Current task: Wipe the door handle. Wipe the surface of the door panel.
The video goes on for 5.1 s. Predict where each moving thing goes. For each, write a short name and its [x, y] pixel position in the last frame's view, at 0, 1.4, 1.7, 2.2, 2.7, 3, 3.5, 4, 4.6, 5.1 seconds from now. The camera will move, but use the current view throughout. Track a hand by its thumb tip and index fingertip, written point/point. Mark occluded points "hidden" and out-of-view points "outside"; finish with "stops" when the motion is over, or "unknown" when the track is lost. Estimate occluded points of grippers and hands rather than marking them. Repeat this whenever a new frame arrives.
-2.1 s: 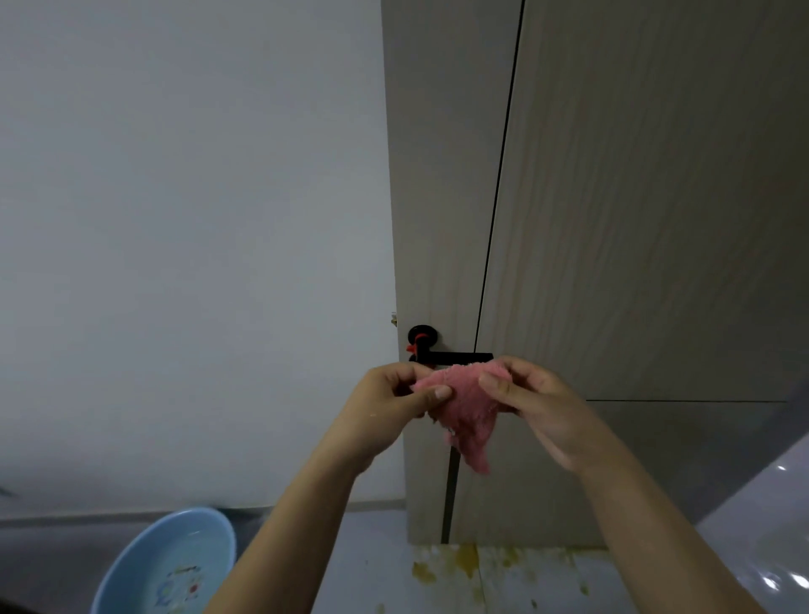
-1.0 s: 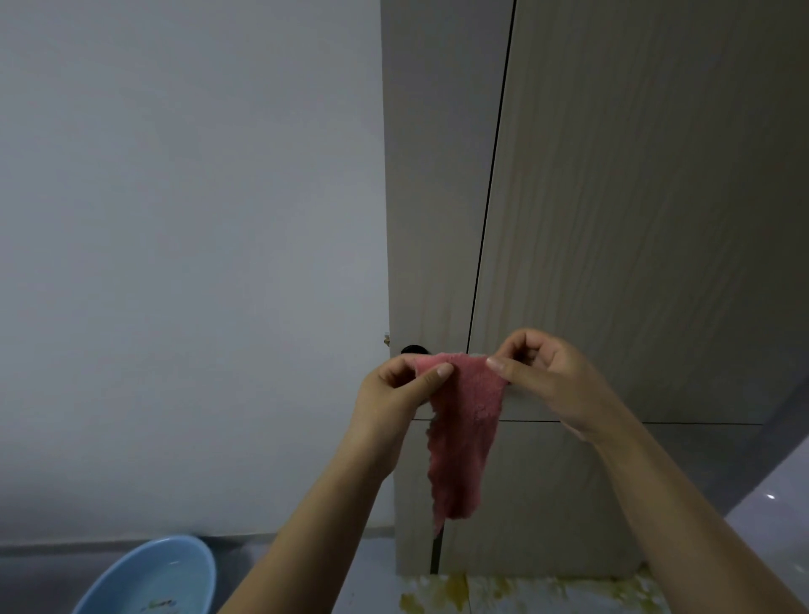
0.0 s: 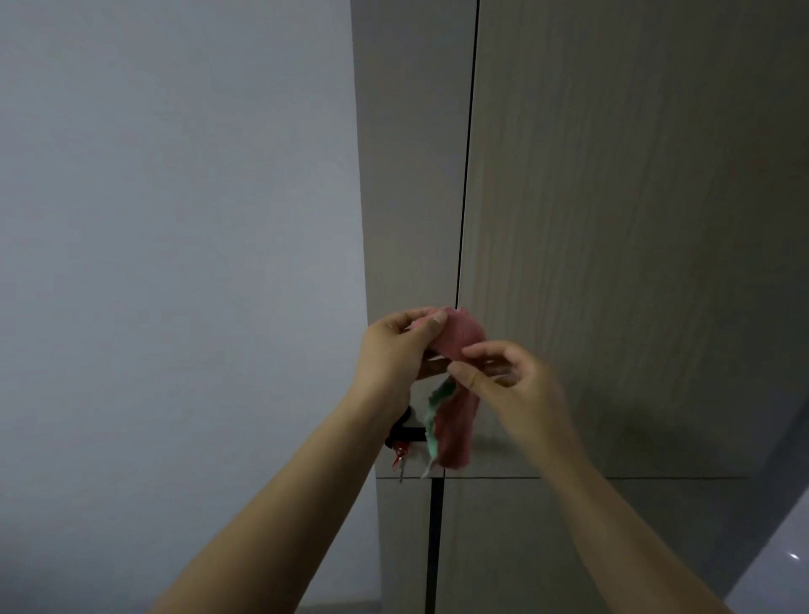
pink and green cleaning cloth: [455, 386] [457, 457] [467, 458] [464, 391] [476, 308] [453, 210] [443, 39] outside outside outside
left hand: [442, 314]/[446, 316] [427, 450]/[412, 396] [442, 465]/[447, 423] [424, 363]/[416, 374] [420, 236]/[423, 251] [442, 102]/[439, 112] outside outside outside outside
right hand: [454, 369]/[461, 351] [501, 430]/[489, 419] [495, 409]/[479, 412] [499, 371]/[503, 377] [528, 284]/[530, 284] [502, 216]/[510, 208] [448, 17]/outside outside outside outside

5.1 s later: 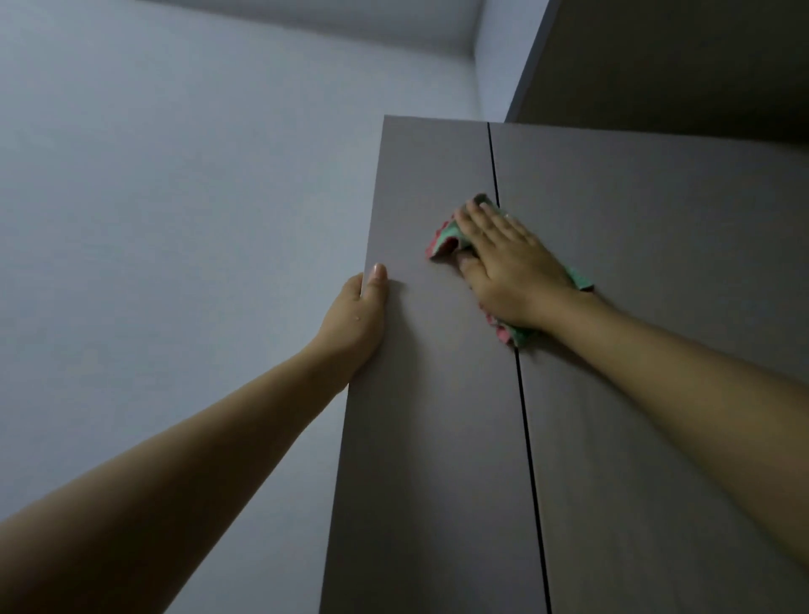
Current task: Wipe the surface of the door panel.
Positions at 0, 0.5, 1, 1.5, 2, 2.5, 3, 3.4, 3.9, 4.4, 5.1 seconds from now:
pink and green cleaning cloth: [498, 263] [510, 210] [535, 210] [488, 283] [576, 296] [661, 290] [611, 281] [528, 259] [426, 286] [509, 349] [656, 340]
left hand: [378, 260]/[386, 280] [376, 259]/[388, 279] [378, 257]/[391, 277] [385, 261]/[389, 280] [480, 255]/[468, 229] [489, 269]/[465, 239] [482, 270]/[467, 235] [372, 320]/[338, 274] [359, 340]/[345, 339] [383, 348]/[342, 330] [503, 322]/[465, 278]
right hand: [462, 244]/[465, 197] [465, 193]/[475, 158] [490, 188]/[505, 161] [442, 260]/[444, 215] [537, 275]/[518, 230] [623, 272]/[601, 228] [565, 258]/[558, 215] [480, 236]/[479, 196] [375, 276]/[357, 233] [470, 342]/[442, 286] [616, 325]/[593, 270]

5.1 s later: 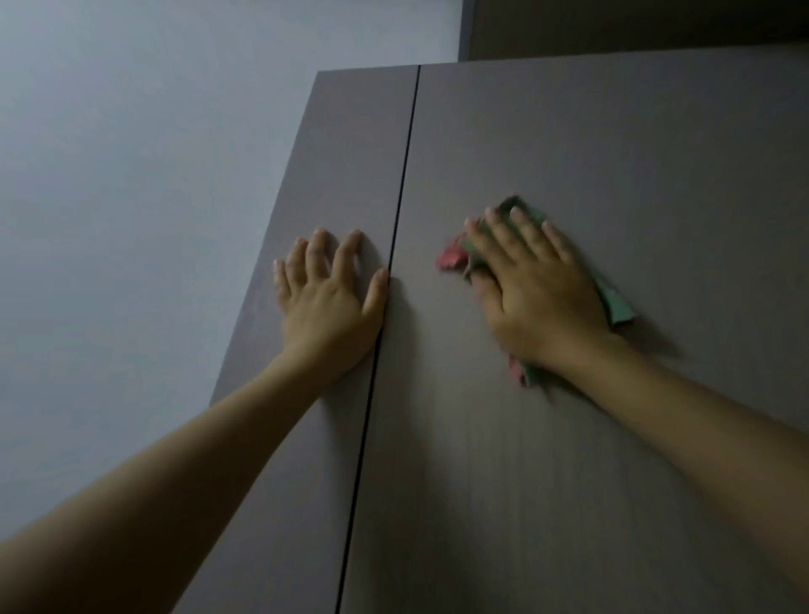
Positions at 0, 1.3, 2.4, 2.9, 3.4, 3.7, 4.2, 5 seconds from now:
pink and green cleaning cloth: [531, 281] [754, 261] [612, 197] [627, 160] [748, 193] [770, 281] outside outside
left hand: [380, 267]/[354, 226] [551, 251]/[521, 209] [549, 248]/[522, 207] [546, 250]/[523, 207] [569, 246]/[526, 209] [574, 237]/[527, 207] [768, 259]/[720, 214] outside/[775, 206]
right hand: [479, 266]/[478, 212] [698, 241]/[696, 191] [572, 172]/[562, 127] [587, 133]/[583, 96] [705, 158]/[710, 120] [722, 257]/[701, 208] outside outside

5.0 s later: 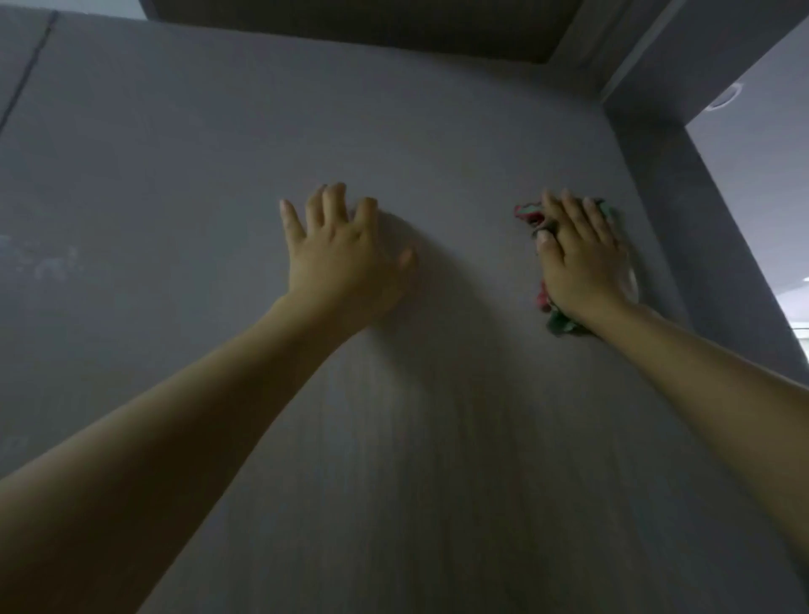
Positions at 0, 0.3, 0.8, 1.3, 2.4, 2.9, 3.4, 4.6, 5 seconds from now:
pink and green cleaning cloth: [576, 262] [589, 300] [650, 297] [635, 314] [571, 350] [532, 318] [421, 353] [350, 441] [367, 427]
left hand: [413, 241]/[374, 190] [482, 274]/[446, 214] [482, 279]/[445, 217] [480, 280]/[444, 219] [415, 303]/[400, 246] [404, 291]/[397, 238] [230, 305]/[241, 245] [233, 307]/[241, 247] [239, 305]/[241, 247]
right hand: [537, 231]/[547, 194] [553, 274]/[549, 235] [612, 266]/[612, 229] [595, 281]/[608, 239] [526, 331]/[520, 277] [484, 280]/[505, 238] [360, 324]/[374, 266] [280, 425]/[289, 356] [305, 401]/[329, 337]

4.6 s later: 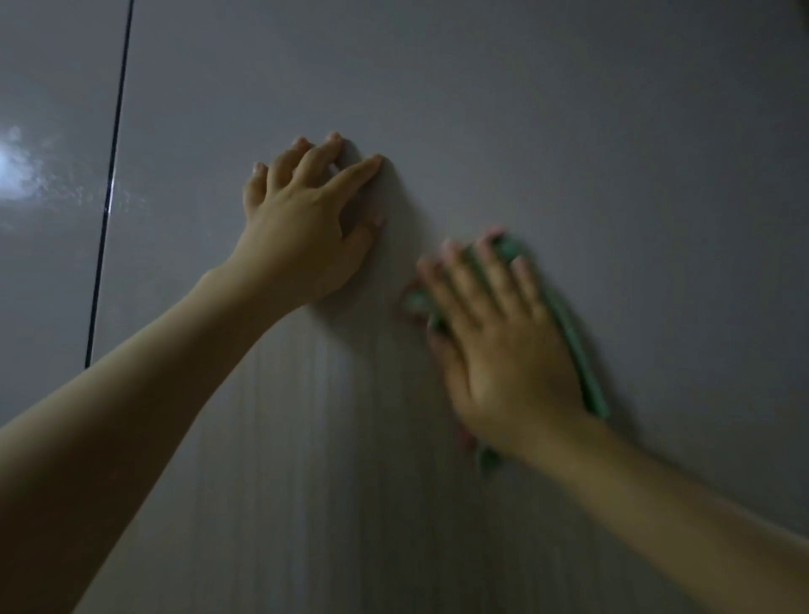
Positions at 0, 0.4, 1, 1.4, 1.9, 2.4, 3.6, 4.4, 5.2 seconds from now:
pink and green cleaning cloth: [503, 342] [518, 330] [460, 353] [306, 321] [303, 333] [248, 365] [65, 404] outside outside
left hand: [382, 214]/[374, 153] [383, 213]/[374, 153] [258, 245]/[256, 179] [168, 231]/[194, 186] [300, 313]/[283, 267] [317, 349]/[310, 277] [134, 385]/[141, 309] [2, 446]/[3, 363] [70, 443]/[60, 363]
right hand: [435, 327]/[434, 264] [457, 304]/[471, 244] [393, 350]/[370, 290] [230, 302]/[251, 240] [382, 296]/[369, 255] [388, 321]/[368, 283] [206, 367]/[219, 317] [139, 417]/[167, 354] [239, 430]/[235, 373]

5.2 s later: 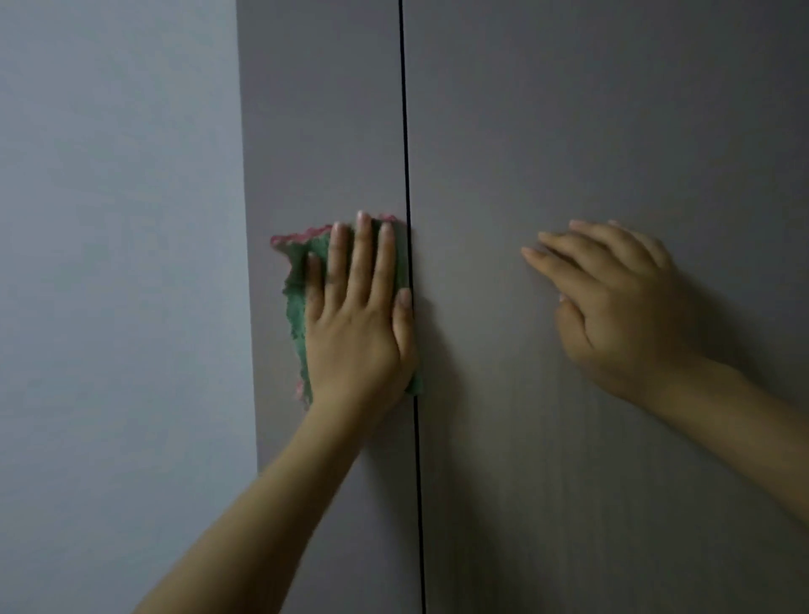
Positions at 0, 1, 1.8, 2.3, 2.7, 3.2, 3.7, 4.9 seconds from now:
pink and green cleaning cloth: [349, 309] [433, 346] [529, 299] [615, 307] [612, 217] [656, 216] [697, 219] outside
left hand: [406, 298]/[385, 235] [494, 338]/[500, 280] [596, 289]/[585, 228] [687, 305]/[682, 242] [676, 196]/[656, 134] [720, 204]/[698, 140] [761, 208]/[740, 143] outside
right hand: [562, 286]/[531, 244] [640, 305]/[609, 256] [744, 276]/[713, 230] outside/[791, 231] outside outside outside outside

